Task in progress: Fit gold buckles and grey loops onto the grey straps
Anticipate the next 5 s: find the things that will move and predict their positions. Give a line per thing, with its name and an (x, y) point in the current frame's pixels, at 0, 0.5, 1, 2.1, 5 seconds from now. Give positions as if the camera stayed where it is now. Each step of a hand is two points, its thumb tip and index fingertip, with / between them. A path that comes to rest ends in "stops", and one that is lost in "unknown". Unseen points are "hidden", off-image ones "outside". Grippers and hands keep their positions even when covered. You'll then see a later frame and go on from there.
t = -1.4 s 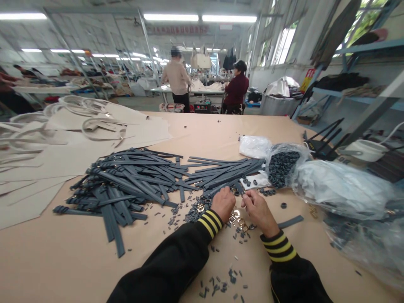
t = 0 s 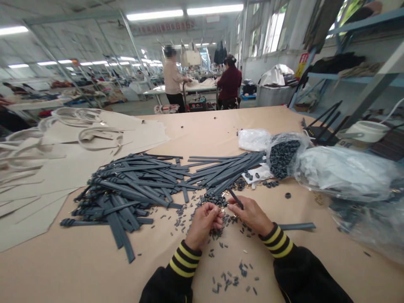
grey strap: (265, 224) (260, 225) (260, 225) (253, 225) (273, 223)
right hand: (231, 206)/(229, 204) (226, 213)/(228, 223) (226, 211)/(231, 221) (226, 218)/(224, 226) (216, 224)/(221, 213)

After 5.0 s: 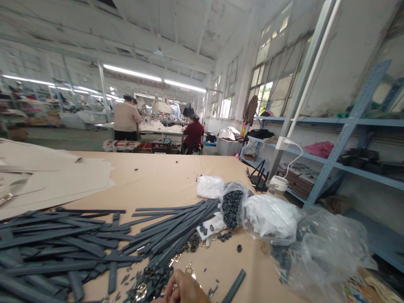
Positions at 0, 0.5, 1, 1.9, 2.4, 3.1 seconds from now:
grey strap: (227, 297) outside outside outside outside outside

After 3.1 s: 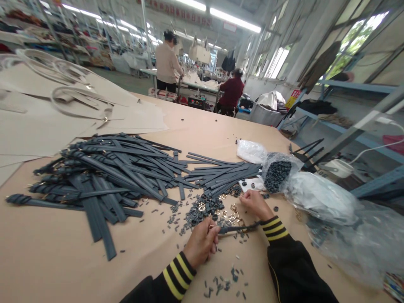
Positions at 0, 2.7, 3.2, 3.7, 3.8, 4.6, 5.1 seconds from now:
grey strap: (243, 228) (235, 209) (235, 211) (232, 222) (232, 223) (242, 238) (241, 241)
gold buckle: (213, 226) hidden hidden (206, 222) (208, 221) stops
grey loop: (242, 197) (216, 220) (216, 221) (218, 223) (219, 222) (220, 229) (220, 230)
right hand: (242, 197)/(245, 201) (218, 228)/(220, 227) (218, 230)/(221, 228) (227, 218)/(227, 212) (228, 222)/(227, 213) (222, 234)/(220, 236) (219, 237)/(216, 246)

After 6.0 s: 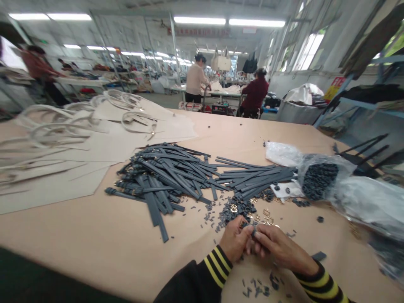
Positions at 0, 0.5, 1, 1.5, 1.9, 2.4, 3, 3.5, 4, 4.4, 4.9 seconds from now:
grey strap: hidden hidden hidden (260, 183) (277, 235) (279, 239) (285, 242) (285, 243) (285, 247) (288, 253) (282, 249)
grey loop: hidden hidden hidden (223, 204) (230, 214) (231, 214) (235, 216) (234, 215) (244, 222) (244, 225) (242, 221)
left hand: (253, 226)/(250, 233) (247, 220)/(245, 230) (203, 190)/(204, 191) (226, 202)/(226, 203) (233, 208)/(232, 214) (233, 209)/(232, 217) (235, 214)/(235, 215) (235, 216)/(234, 213) (244, 225)/(245, 220) (243, 227)/(245, 225) (237, 219)/(237, 222)
right hand: (254, 233)/(254, 248) (252, 233)/(253, 245) (263, 194)/(261, 195) (257, 187)/(252, 188) (252, 219)/(251, 225) (250, 222)/(248, 227) (251, 224)/(245, 221) (251, 224)/(249, 225) (248, 226)/(246, 227) (248, 230)/(244, 230) (249, 228)/(248, 228)

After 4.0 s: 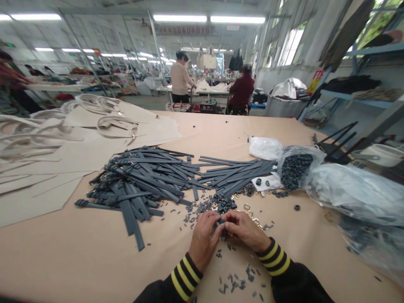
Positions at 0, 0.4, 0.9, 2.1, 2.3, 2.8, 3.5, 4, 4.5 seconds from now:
grey strap: (259, 242) (261, 247) (256, 245) (262, 246) (270, 251) (275, 250) (266, 248) (272, 236) (272, 231)
grey loop: (221, 221) (220, 225) (219, 220) (216, 217) (218, 216) (223, 222) (226, 229) hidden hidden
left hand: (221, 224)/(222, 219) (219, 226)/(222, 224) (212, 219)/(213, 222) (214, 218)/(212, 221) (214, 217)/(211, 219) (224, 224)/(219, 220) (216, 221)/(213, 234) (224, 224)/(228, 225) (240, 213)/(241, 214)
right hand: (224, 225)/(223, 226) (224, 229)/(220, 229) (225, 227)/(225, 227) (230, 218)/(232, 227) (228, 220)/(231, 230) (227, 224)/(231, 234) (227, 231)/(232, 243) (247, 205)/(246, 212) (248, 202)/(247, 208)

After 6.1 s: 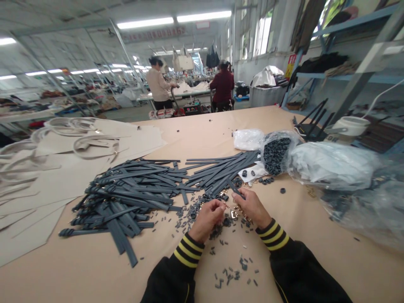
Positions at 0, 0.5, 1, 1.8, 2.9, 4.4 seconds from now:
grey strap: (259, 216) (255, 220) (254, 223) (254, 227) (249, 228) (252, 233)
gold buckle: (225, 205) (224, 209) (221, 208) (206, 206) (218, 220) (212, 218)
left hand: (226, 206)/(225, 211) (224, 211)/(225, 214) (221, 209)/(221, 213) (209, 205)/(207, 212) (218, 218)/(218, 225) (211, 215)/(211, 216)
right hand: (233, 194)/(235, 201) (224, 204)/(226, 207) (223, 207)/(224, 208) (220, 212)/(219, 214) (219, 220)/(221, 223) (217, 220)/(217, 221)

